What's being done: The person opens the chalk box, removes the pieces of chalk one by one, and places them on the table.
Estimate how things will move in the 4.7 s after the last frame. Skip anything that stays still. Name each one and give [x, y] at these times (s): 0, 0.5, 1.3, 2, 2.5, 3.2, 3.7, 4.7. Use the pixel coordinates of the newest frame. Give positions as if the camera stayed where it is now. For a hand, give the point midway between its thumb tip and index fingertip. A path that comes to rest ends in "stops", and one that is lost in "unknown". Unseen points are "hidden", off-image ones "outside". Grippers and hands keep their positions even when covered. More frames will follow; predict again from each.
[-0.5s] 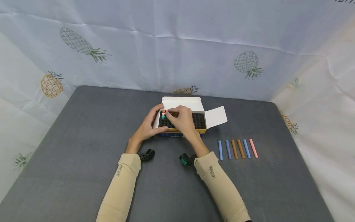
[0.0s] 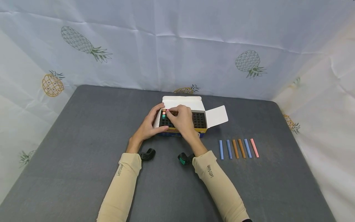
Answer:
magenta chalk stick: [168, 111] [168, 108] [170, 105] [180, 112] [192, 119] [215, 133] [238, 143] [264, 148]
right hand: [166, 111] [167, 105] [169, 99] [181, 106] [193, 114] [219, 130] [245, 142] [268, 144]

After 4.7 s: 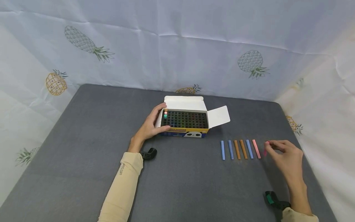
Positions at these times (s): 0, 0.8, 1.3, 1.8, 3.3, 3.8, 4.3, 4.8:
right hand: [269, 145] [262, 141] [261, 142] [262, 140] [211, 107] [177, 110] [164, 115] [165, 117]

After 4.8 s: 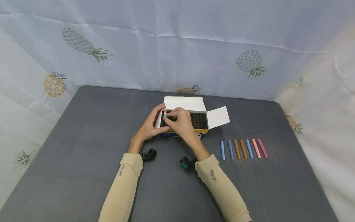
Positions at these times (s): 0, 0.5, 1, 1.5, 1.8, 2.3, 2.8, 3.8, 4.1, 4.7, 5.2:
green chalk stick: [165, 117] [163, 113] [165, 113] [173, 110] [182, 111] [196, 112] [210, 111] [252, 122] [259, 128] [275, 147] [270, 149]
right hand: [164, 117] [162, 111] [164, 108] [174, 105] [182, 106] [198, 107] [215, 106] [261, 116] [267, 123] [277, 141] [270, 140]

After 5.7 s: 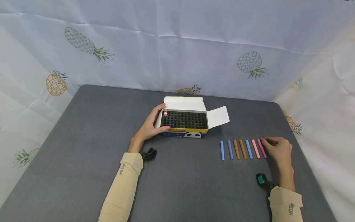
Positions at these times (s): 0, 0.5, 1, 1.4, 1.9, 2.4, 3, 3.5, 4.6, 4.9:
right hand: [267, 140] [266, 139] [270, 129] [268, 114] [245, 101] [208, 103] [170, 114] [163, 113] [164, 109] [163, 107]

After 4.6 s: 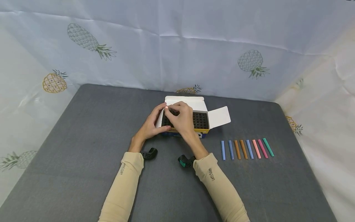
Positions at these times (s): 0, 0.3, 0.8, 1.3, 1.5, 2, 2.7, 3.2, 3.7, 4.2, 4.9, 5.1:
light pink chalk stick: [166, 110] [167, 109] [169, 107] [177, 103] [182, 102] [201, 101] [227, 106] [240, 111] [252, 118] [272, 134] [277, 143] [276, 143]
right hand: [165, 108] [165, 106] [168, 100] [178, 95] [184, 95] [204, 95] [231, 101] [248, 106] [260, 113] [277, 129] [280, 137] [278, 135]

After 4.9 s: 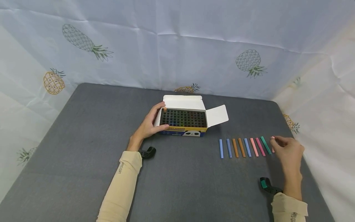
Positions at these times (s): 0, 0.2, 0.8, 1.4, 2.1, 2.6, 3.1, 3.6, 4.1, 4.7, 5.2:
right hand: [276, 138] [275, 136] [270, 136] [271, 136] [273, 116] [258, 101] [225, 100] [194, 104] [176, 106] [164, 108] [163, 109]

